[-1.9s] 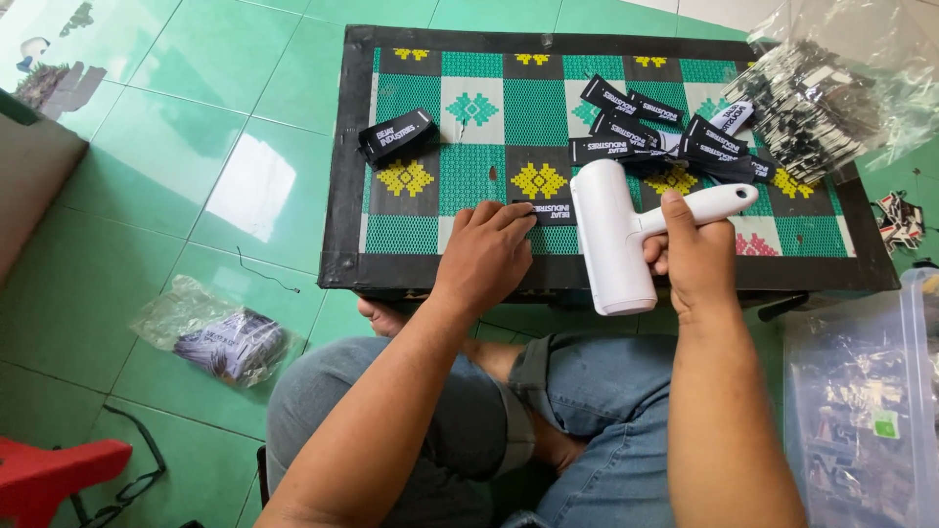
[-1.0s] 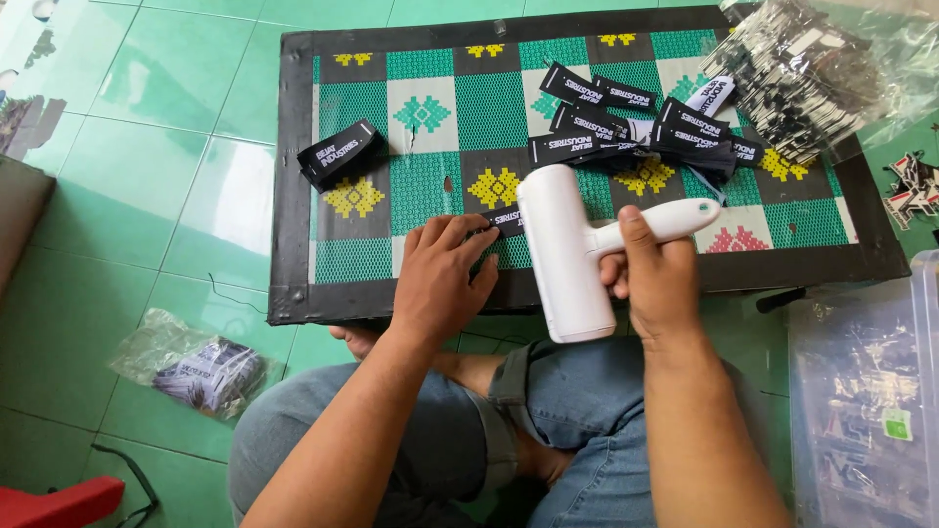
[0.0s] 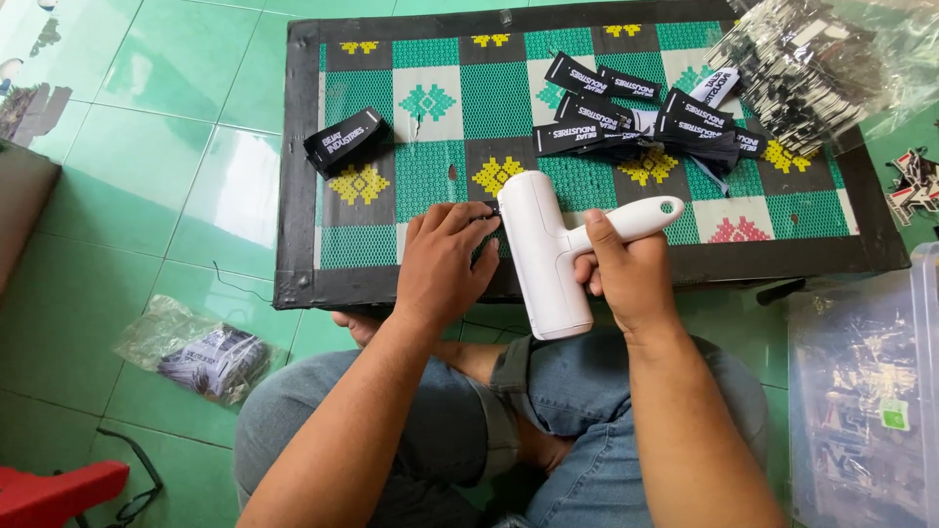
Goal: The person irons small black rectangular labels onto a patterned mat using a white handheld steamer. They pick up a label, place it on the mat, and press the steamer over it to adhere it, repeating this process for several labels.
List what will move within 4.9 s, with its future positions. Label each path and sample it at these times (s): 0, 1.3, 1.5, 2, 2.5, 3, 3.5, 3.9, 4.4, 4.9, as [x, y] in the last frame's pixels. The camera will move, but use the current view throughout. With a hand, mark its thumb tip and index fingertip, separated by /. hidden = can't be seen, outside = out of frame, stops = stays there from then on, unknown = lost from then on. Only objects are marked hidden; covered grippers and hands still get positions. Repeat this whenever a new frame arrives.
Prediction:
white handheld roller: [560, 249] [566, 252] [588, 245] [635, 207] [630, 206] [613, 219] [559, 248] [569, 246] [557, 252] [570, 252]
black label with white back: [491, 211] [493, 212] [503, 218] [546, 270] [511, 256] [516, 214] [489, 222] stops
left hand: [492, 241]/[496, 224] [491, 242]/[495, 225] [494, 246]/[496, 228] [530, 289]/[528, 281] [473, 227]/[475, 197] [501, 237]/[500, 214] [484, 249]/[487, 237] stops
right hand: [591, 207]/[580, 247] [610, 209]/[594, 233] [628, 201]/[612, 234] [710, 181]/[678, 209] [699, 180]/[672, 206] [684, 190]/[652, 215] [595, 198]/[583, 236] [599, 200]/[591, 240] [589, 207]/[580, 237] [606, 205]/[595, 234]

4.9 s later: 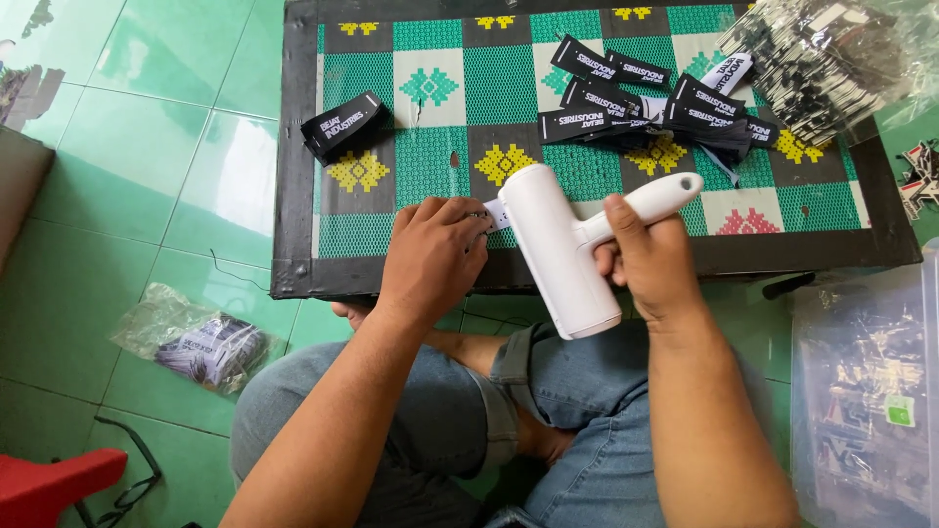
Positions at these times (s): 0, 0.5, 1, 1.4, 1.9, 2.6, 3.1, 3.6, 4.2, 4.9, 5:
white handheld roller: [575, 243] [593, 228] [611, 216] [600, 216] [578, 228] [580, 233] [584, 237] [583, 240] [612, 209] [635, 192] [634, 195]
black label with white back: [496, 214] [505, 211] [511, 201] [476, 202] [491, 195] [500, 210] [499, 206] [499, 209] [538, 242] [466, 175] [396, 127]
left hand: [484, 238]/[487, 225] [483, 237]/[486, 224] [484, 236]/[487, 223] [470, 218]/[474, 202] [494, 238]/[495, 208] [503, 251]/[499, 221] [506, 254]/[502, 218] [506, 254]/[502, 219] [540, 303]/[527, 259] [452, 190]/[455, 171] [408, 135]/[403, 114]
right hand: [613, 195]/[601, 225] [639, 184]/[623, 216] [665, 176]/[645, 206] [660, 178]/[635, 209] [631, 186]/[611, 218] [618, 190]/[605, 220] [621, 192]/[607, 223] [618, 191]/[607, 231] [680, 176]/[650, 198] [713, 166]/[669, 208] [710, 168]/[670, 214]

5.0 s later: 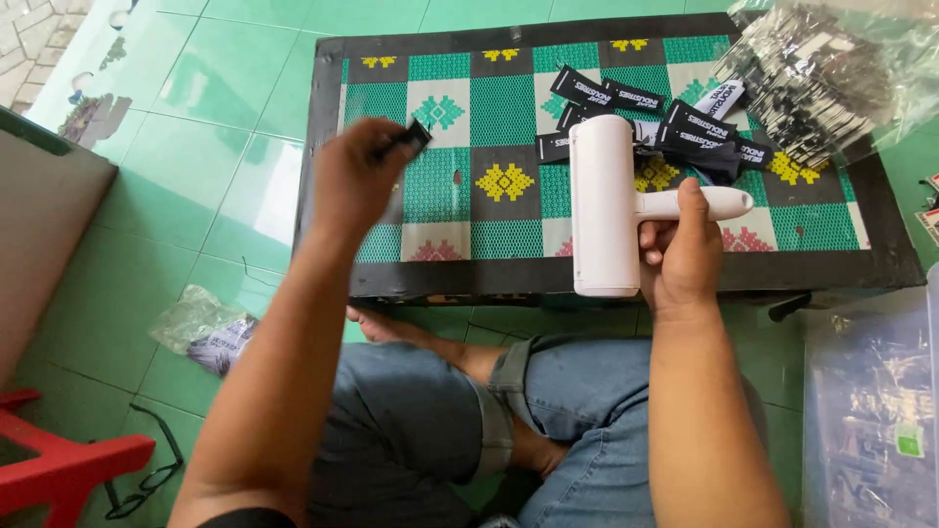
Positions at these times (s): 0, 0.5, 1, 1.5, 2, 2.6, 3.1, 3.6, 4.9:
white handheld roller: [621, 207] [619, 207] [619, 210] [615, 211] [613, 213] [612, 212] [612, 214] [612, 214] [695, 181]
black label with white back: [402, 142] [372, 142] [369, 140] [367, 140] [366, 139] [366, 136] [363, 139] [366, 139] [360, 130]
left hand: [412, 150]/[408, 131] [392, 168]/[358, 115] [375, 150]/[362, 143] [372, 166]/[357, 126] [371, 164]/[359, 128] [367, 152]/[359, 141] [354, 145]/[343, 142] [372, 161]/[355, 150] [548, 149]/[550, 118]
right hand: [691, 182]/[655, 225] [690, 182]/[655, 222] [688, 184]/[658, 219] [685, 184]/[654, 226] [681, 187]/[651, 225] [681, 186]/[651, 227] [681, 188]/[651, 228] [681, 187]/[651, 225] [779, 188]/[724, 232]

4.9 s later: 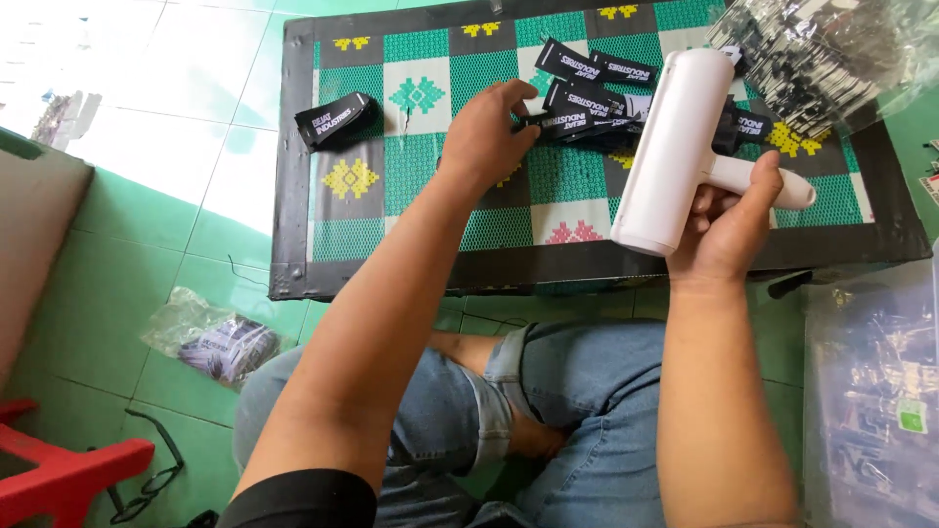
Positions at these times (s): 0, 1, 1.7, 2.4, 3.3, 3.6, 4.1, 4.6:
white handheld roller: [687, 158] [664, 163] [581, 221] [514, 240] [528, 245] [566, 234] [540, 245] [586, 242]
black label with white back: [558, 125] [489, 205] [480, 205] [448, 213] [454, 213] [466, 213] [459, 214] [464, 251]
left hand: [533, 129]/[533, 95] [477, 243]/[473, 206] [470, 239]/[470, 213] [461, 238]/[469, 214] [462, 237]/[468, 214] [460, 239]/[467, 214] [461, 238]/[469, 214] [461, 240]/[459, 216]
right hand: [776, 162]/[719, 211] [750, 158]/[697, 209] [650, 197]/[618, 215] [546, 199]/[536, 237] [560, 200]/[550, 238] [608, 193]/[592, 229] [571, 200]/[562, 239] [645, 206]/[625, 235]

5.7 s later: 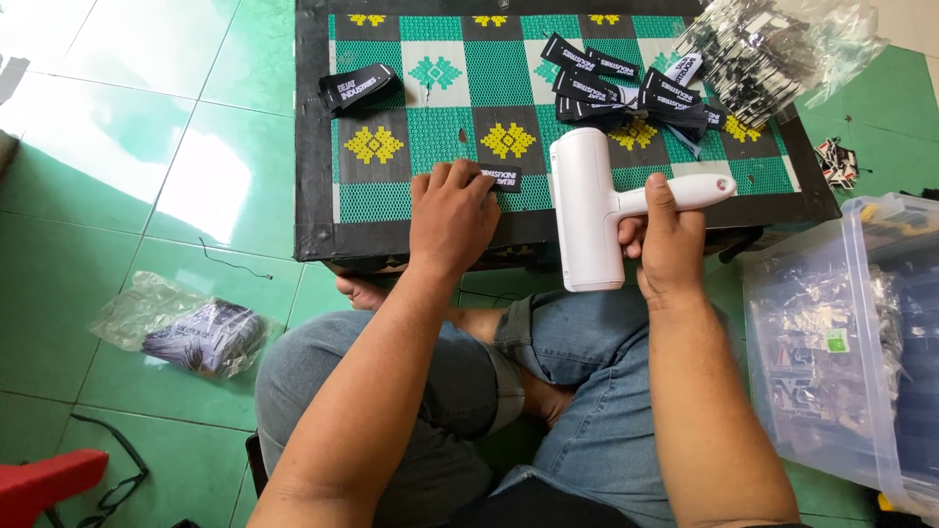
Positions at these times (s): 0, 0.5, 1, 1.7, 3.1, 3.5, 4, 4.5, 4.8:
white handheld roller: [602, 207] [564, 212] [549, 213] [555, 214] [568, 212] [615, 181] [620, 183] [594, 193] [535, 217]
black label with white back: [494, 177] [495, 174] [488, 176] [492, 178] [498, 178] [546, 215] [510, 203] [497, 190] [478, 189]
left hand: [490, 196]/[489, 185] [481, 200]/[491, 187] [480, 200]/[486, 186] [479, 198]/[485, 185] [479, 199]/[484, 185] [534, 252]/[531, 223] [488, 192]/[488, 167] [477, 197]/[487, 188] [466, 200]/[470, 200]
right hand: [660, 174]/[635, 206] [613, 177]/[595, 207] [582, 171]/[573, 205] [587, 176]/[576, 208] [605, 174]/[594, 201] [675, 161]/[644, 190] [682, 164]/[654, 194] [652, 168]/[623, 203] [576, 180]/[566, 206]

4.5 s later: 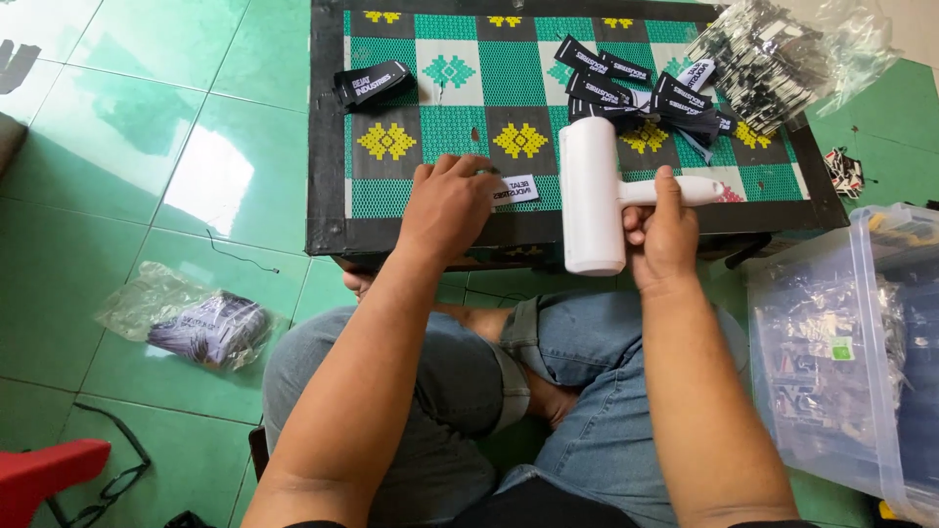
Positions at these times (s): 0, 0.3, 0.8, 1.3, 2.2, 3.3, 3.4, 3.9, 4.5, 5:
white handheld roller: [606, 195] [547, 217] [565, 222] [561, 223] [596, 220] [568, 214] [575, 212] [556, 218] [558, 220] [546, 217]
black label with white back: [509, 189] [490, 188] [498, 189] [496, 189] [496, 181] [495, 183] [499, 182] [493, 182] stops
left hand: [489, 196]/[499, 187] [478, 198]/[481, 198] [481, 208]/[483, 202] [480, 208]/[484, 203] [484, 189]/[476, 171] [483, 203]/[486, 194] stops
right hand: [666, 171]/[635, 206] [590, 181]/[578, 207] [601, 182]/[586, 214] [593, 184]/[577, 215] [648, 187]/[629, 217] [603, 177]/[588, 204] [613, 178]/[600, 205] [592, 180]/[579, 208] [595, 184]/[582, 212] [580, 180]/[570, 208]

